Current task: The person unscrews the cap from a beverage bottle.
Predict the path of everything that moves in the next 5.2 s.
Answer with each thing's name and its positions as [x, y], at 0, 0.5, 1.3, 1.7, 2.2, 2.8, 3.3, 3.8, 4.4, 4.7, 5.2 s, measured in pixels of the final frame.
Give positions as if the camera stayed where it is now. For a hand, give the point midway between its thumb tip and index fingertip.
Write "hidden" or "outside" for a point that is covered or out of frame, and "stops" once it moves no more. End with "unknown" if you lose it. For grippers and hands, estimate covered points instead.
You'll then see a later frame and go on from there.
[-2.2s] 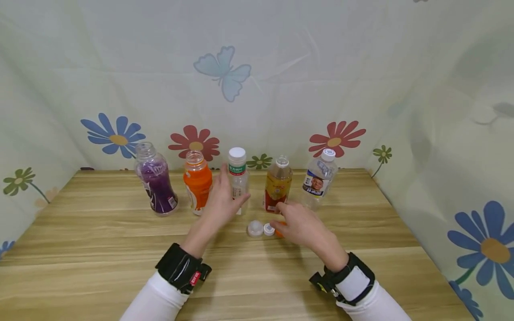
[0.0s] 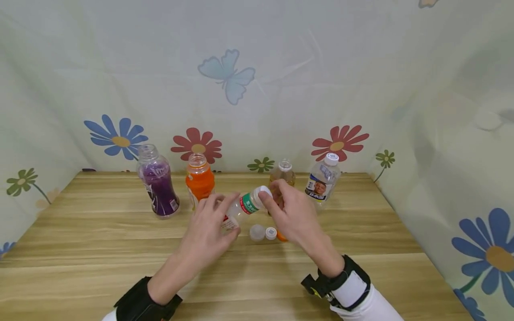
wide white bottle cap: [263, 194] hidden hidden hidden hidden hidden [270, 205] [270, 198] [269, 195] stops
right hand: [266, 192] [273, 203] [281, 203] [280, 205] [281, 205] [280, 204] [278, 203] [270, 197] [268, 193] [266, 191] [265, 190]

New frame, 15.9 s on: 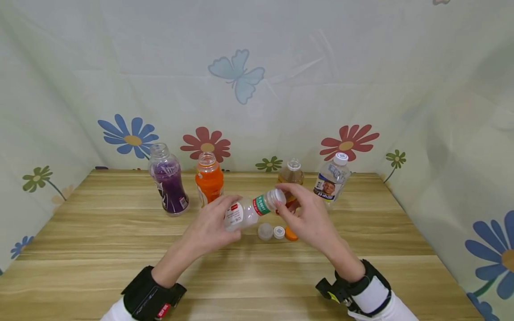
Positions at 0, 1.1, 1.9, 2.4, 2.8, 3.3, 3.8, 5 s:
clear bottle with green neck label: [246, 213] [245, 213] [245, 213] [242, 208] [242, 206] [242, 205] stops
wide white bottle cap: [277, 198] [277, 197] [278, 199] [285, 196] [287, 210] [295, 221] hidden hidden
right hand: [279, 195] [280, 192] [279, 197] [285, 195] [288, 209] [299, 221] [306, 227] [304, 225]

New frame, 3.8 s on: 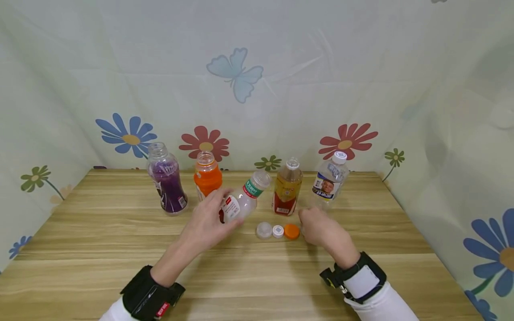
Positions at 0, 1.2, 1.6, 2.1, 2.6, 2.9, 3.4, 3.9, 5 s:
clear bottle with green neck label: [242, 202] [243, 201] [243, 200] [244, 198] [251, 191] [252, 188] [252, 185] stops
left hand: [243, 204] [245, 202] [244, 200] [244, 197] [251, 189] [251, 186] [251, 183] [249, 181] [243, 180]
right hand: [305, 226] [303, 224] [300, 209] [305, 196] [313, 184] [314, 182] [319, 180] [331, 174] [340, 166]

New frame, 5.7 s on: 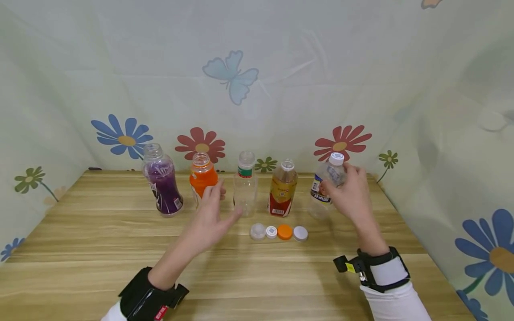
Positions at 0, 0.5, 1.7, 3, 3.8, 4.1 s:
clear water bottle with blue portrait label: [327, 185] [330, 187] [289, 196] [254, 208] [250, 210] [250, 210]
left hand: [238, 192] [242, 202] [249, 208] stops
right hand: [336, 173] [339, 172] [298, 186] [265, 200] stops

